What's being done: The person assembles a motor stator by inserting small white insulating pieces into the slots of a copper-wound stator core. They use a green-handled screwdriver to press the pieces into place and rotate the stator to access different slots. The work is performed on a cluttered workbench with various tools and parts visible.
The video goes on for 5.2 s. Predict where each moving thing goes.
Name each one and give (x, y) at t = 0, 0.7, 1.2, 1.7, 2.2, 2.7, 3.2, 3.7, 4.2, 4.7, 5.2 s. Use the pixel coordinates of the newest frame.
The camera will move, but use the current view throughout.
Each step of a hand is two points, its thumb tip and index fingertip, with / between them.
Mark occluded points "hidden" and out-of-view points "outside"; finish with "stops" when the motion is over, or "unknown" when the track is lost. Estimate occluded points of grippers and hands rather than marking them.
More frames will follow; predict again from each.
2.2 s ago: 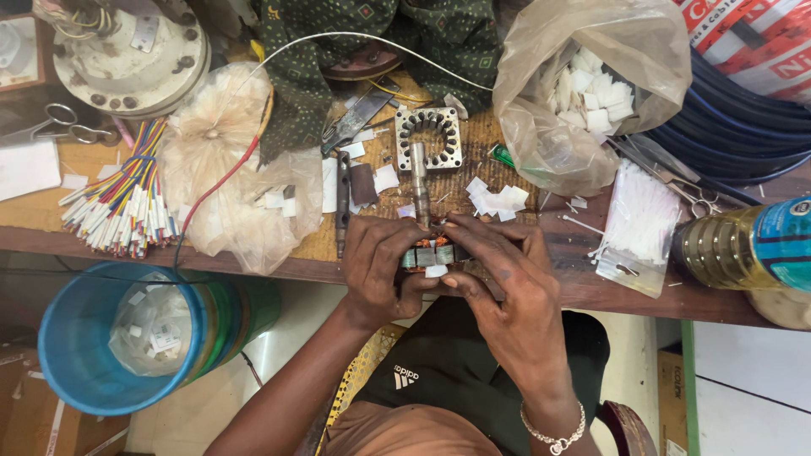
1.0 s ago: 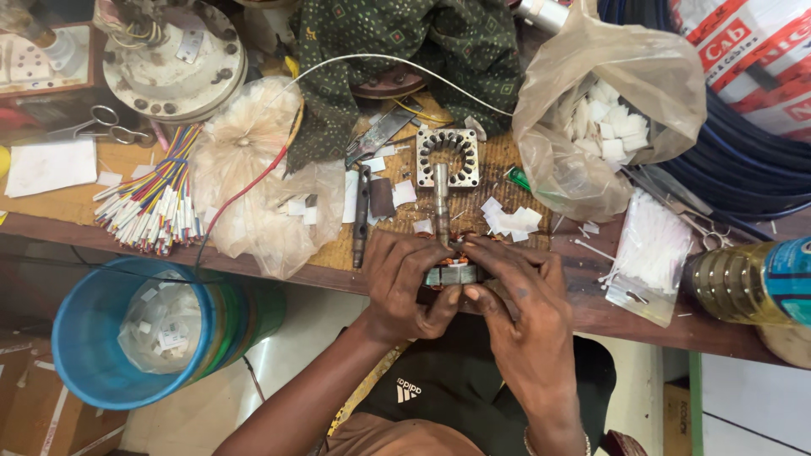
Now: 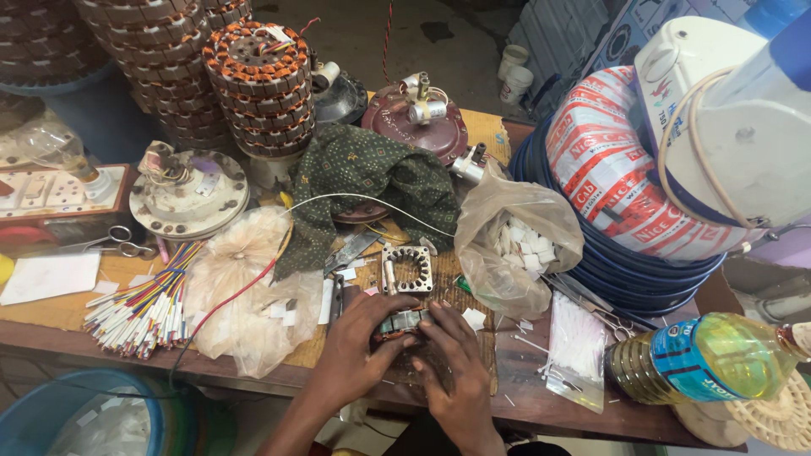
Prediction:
copper-wound stator with shaft: (404, 323) (404, 314) (399, 312) (394, 306) (417, 311) (397, 309) (398, 313) (403, 313) (402, 311) (399, 306) (407, 308)
green-handled screwdriver: (461, 282) (461, 282) (461, 282) (461, 282) (461, 282) (461, 282) (526, 316) (465, 358) (449, 339) (441, 339) (454, 313)
left hand: (411, 342)/(410, 300) (408, 333)/(409, 293) (408, 332)/(409, 283) (405, 323)/(409, 287) (414, 326)/(428, 293) (393, 325)/(399, 285) (392, 332)/(397, 292) (400, 331)/(403, 292) (400, 329)/(402, 288) (397, 323)/(397, 287) (408, 324)/(415, 287)
right hand: (418, 360)/(428, 322) (431, 343)/(431, 318) (434, 343)/(420, 313) (429, 329)/(409, 310) (505, 354)/(492, 343) (504, 326)/(494, 309) (526, 312)/(548, 281) (474, 365)/(482, 332) (447, 342)/(450, 326) (426, 345)/(434, 327) (458, 321)/(453, 304)

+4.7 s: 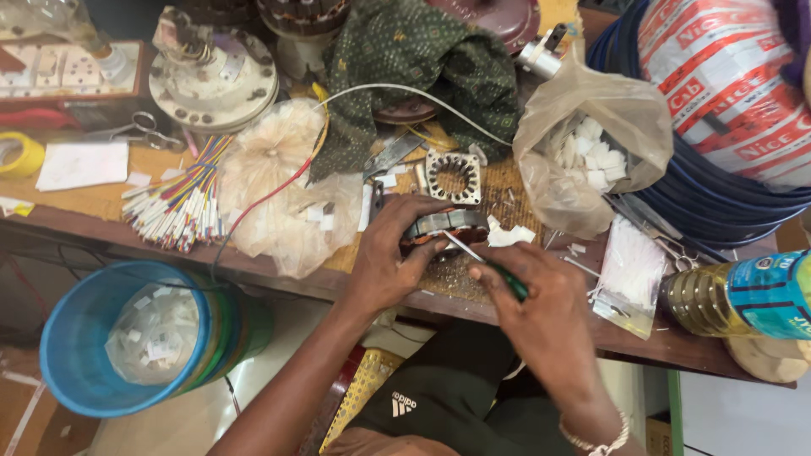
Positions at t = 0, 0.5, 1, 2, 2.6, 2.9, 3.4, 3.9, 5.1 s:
copper-wound stator with shaft: (446, 227) (454, 230) (456, 224) (460, 225) (463, 220) (466, 224) (461, 222) (467, 221) (455, 222)
green-handled screwdriver: (492, 266) (506, 238) (538, 215) (525, 203) stops
left hand: (442, 245)/(445, 206) (454, 247)/(464, 207) (459, 236)/(461, 195) (436, 264)/(476, 186) (456, 252)/(456, 224) (457, 252)/(455, 226) (470, 255)/(465, 190) (474, 254)/(480, 198) (445, 251)/(452, 224)
right hand: (475, 271)/(485, 253) (511, 247)/(506, 229) (537, 225)/(540, 205) (471, 248)/(493, 227) (476, 249)/(494, 223) (472, 254)/(497, 226) (467, 254)/(487, 230) (468, 250)/(481, 229) (454, 249)/(481, 231)

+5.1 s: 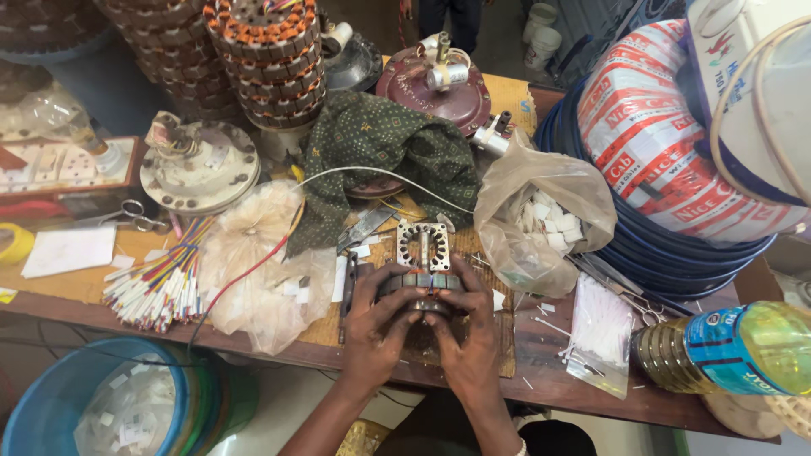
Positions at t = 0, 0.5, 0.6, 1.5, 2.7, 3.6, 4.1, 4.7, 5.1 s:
copper-wound stator with shaft: (424, 286) (423, 295) (415, 298) (427, 303) (426, 285) stops
small white insulating piece: hidden hidden hidden hidden hidden hidden hidden (500, 307) (487, 349)
left hand: (417, 314)/(421, 289) (396, 299)/(389, 258) (405, 304)/(409, 271) (420, 312)/(414, 257) (372, 271)/(373, 255) (356, 324)/(361, 316) (354, 330)/(358, 319) (387, 368)/(391, 352) (480, 358)/(477, 346)
right hand: (425, 312)/(448, 294) (429, 324)/(437, 305) (428, 328)/(427, 309) (497, 316)/(499, 301) (486, 305)/(488, 288) (508, 300)/(510, 273) (509, 304)/(509, 291) (494, 309)/(499, 298) (495, 350)/(498, 335)

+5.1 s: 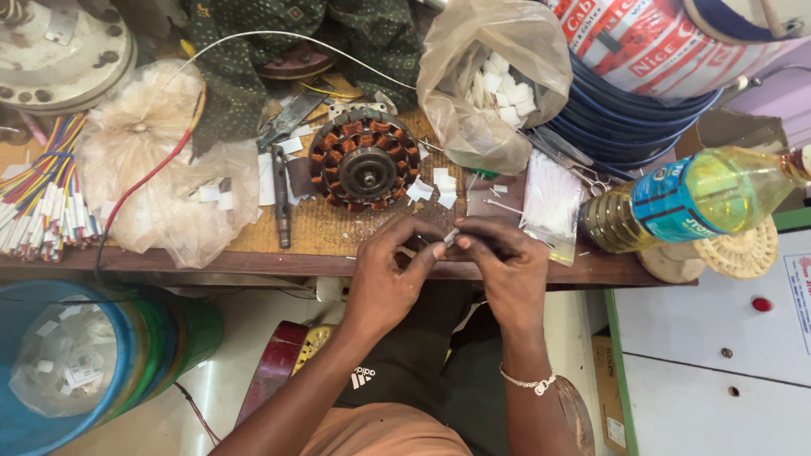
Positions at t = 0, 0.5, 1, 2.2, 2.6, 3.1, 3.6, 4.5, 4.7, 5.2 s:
small white insulating piece: (450, 237) (441, 256) (437, 250) hidden hidden (427, 277) (427, 270) (454, 294) (452, 298) (491, 281)
left hand: (442, 247)/(439, 234) (437, 256)/(441, 250) (421, 255)/(418, 250) (407, 275)/(417, 257) (431, 265)/(440, 247) (405, 288)/(410, 273) (417, 277)/(417, 259) (442, 319)/(450, 282) (451, 307)/(447, 292) (393, 177)/(376, 133)
right hand: (458, 238)/(461, 222) (460, 256)/(457, 255) (446, 250)/(445, 241) (459, 291)/(464, 284) (439, 317)/(435, 307) (435, 278)/(440, 265) (434, 281)/(441, 264) (461, 293)/(454, 286) (462, 300)/(455, 288) (497, 283)/(497, 272)

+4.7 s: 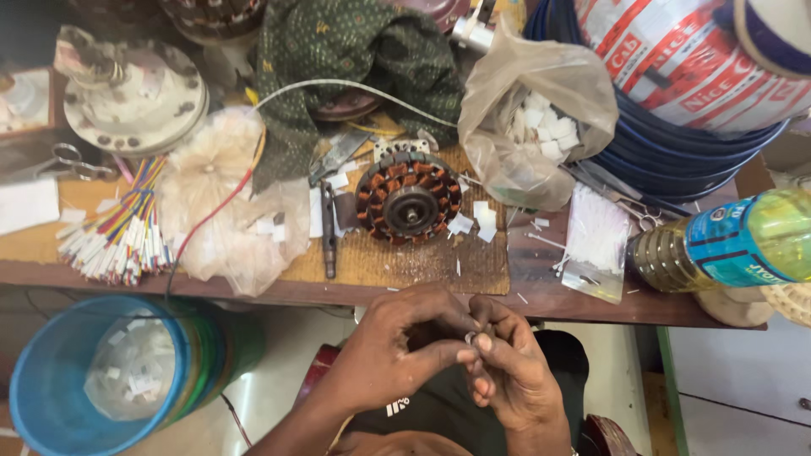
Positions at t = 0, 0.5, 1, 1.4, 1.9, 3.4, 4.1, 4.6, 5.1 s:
copper-wound stator with shaft: (409, 198) (409, 198) (422, 219) (423, 222) (412, 225) (399, 225) (381, 245) (393, 256) (396, 262)
small white insulating piece: (471, 338) (514, 321) (496, 245) (459, 230) (445, 236) (430, 234) (428, 260) (430, 283) (426, 293)
left hand: (466, 350)/(464, 335) (415, 222)/(399, 184) (434, 239)/(415, 203) (428, 247)/(428, 186) (429, 249)/(437, 199) (425, 243)/(427, 204) (425, 282)/(424, 218) (431, 286)/(411, 248) (432, 288)/(412, 258)
right hand: (484, 339)/(478, 326) (519, 324)/(520, 311) (492, 253)/(501, 248) (467, 229)/(475, 227) (459, 233)/(455, 226) (451, 244)/(436, 233) (426, 262)/(439, 217) (439, 291)/(437, 242) (440, 292)/(436, 253)

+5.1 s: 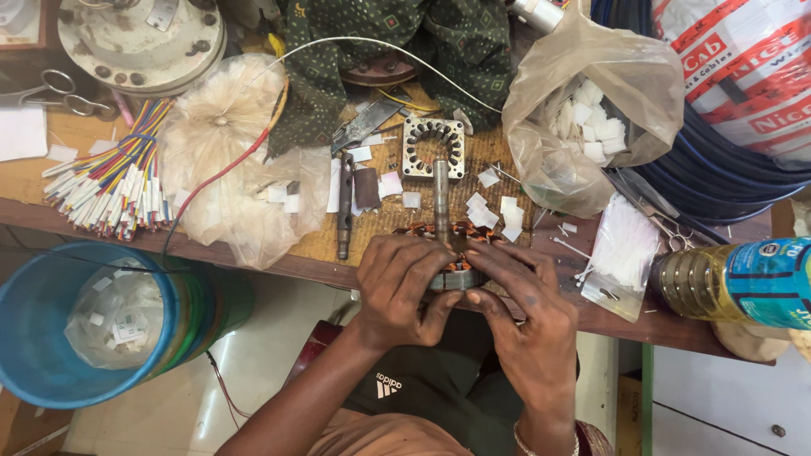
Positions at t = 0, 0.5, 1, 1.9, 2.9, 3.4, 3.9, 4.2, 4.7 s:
copper-wound stator with shaft: (449, 270) (463, 228) (459, 232) (451, 226) (458, 220) (439, 206) (445, 210) stops
small white insulating piece: hidden hidden hidden hidden hidden hidden (515, 224) (525, 214) (496, 297)
left hand: (464, 289)/(445, 252) (450, 261)/(448, 201) (451, 254)/(454, 177) (449, 248)/(468, 195) (453, 245)/(469, 195) (431, 201)/(427, 155) (434, 213)/(436, 163) (437, 211)/(437, 165) (496, 319)/(500, 289)
right hand: (469, 292)/(475, 251) (501, 241)/(508, 207) (496, 246)/(514, 215) (494, 255)/(482, 233) (548, 269)/(540, 246) (517, 230)/(512, 214) (492, 223)/(504, 212) (530, 222)/(530, 215) (500, 306)/(500, 296)

